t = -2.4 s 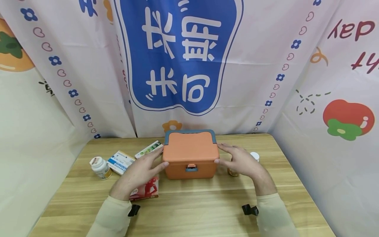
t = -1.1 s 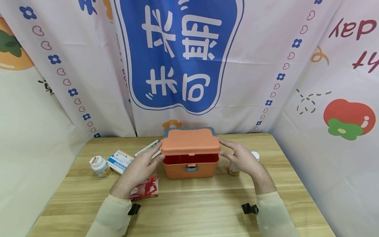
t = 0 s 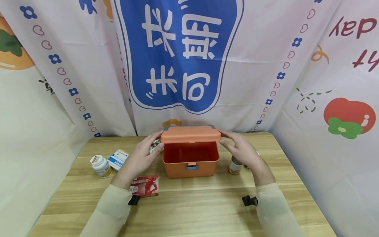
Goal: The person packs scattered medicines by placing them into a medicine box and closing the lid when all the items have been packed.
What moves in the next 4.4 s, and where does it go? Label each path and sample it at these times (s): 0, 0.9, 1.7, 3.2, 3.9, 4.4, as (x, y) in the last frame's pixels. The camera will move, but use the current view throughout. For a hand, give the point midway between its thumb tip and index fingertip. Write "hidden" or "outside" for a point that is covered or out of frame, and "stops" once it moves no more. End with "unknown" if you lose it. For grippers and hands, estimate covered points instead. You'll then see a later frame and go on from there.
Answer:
left hand: (159, 137) (158, 128) (157, 121) (159, 120) (160, 121) (161, 125)
right hand: (213, 136) (213, 126) (213, 120) (213, 116) (212, 118) (211, 122)

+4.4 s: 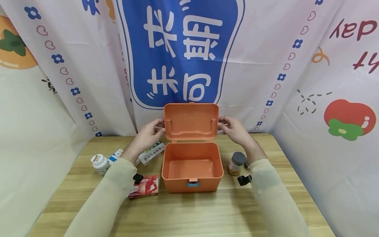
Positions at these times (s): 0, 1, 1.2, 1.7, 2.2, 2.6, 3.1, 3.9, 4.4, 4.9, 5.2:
left hand: (161, 125) (163, 127) (163, 127) (163, 128) (163, 130) (163, 131) (163, 134) (164, 136) stops
right hand: (211, 123) (209, 124) (208, 125) (208, 126) (207, 127) (207, 128) (206, 131) (206, 134) stops

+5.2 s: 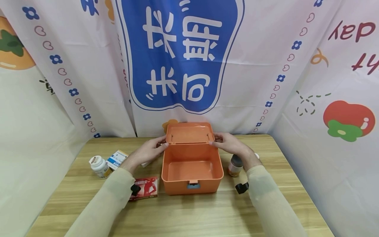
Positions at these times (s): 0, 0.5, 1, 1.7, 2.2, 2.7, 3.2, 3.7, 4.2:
left hand: (163, 139) (163, 139) (162, 142) (160, 143) (154, 140) (144, 137) (128, 133) (110, 133) (97, 137)

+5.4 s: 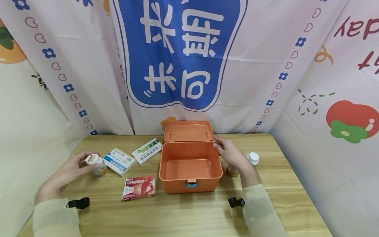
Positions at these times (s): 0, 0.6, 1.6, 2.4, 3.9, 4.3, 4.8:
white pill bottle with orange label and printed cap: (98, 165) (99, 163) (114, 150) (134, 145) (169, 147) (174, 151) (176, 155)
left hand: (94, 158) (94, 155) (109, 145) (131, 139) (168, 144) (174, 149) (175, 154)

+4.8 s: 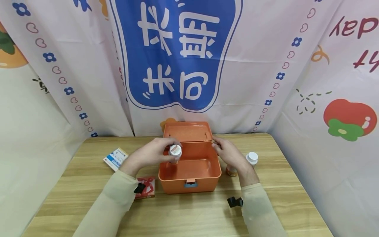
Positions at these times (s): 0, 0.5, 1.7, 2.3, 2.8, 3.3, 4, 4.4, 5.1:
left hand: (174, 154) (174, 157) (173, 159) (171, 155) (165, 149) (156, 147) (149, 153) (149, 159) (147, 171)

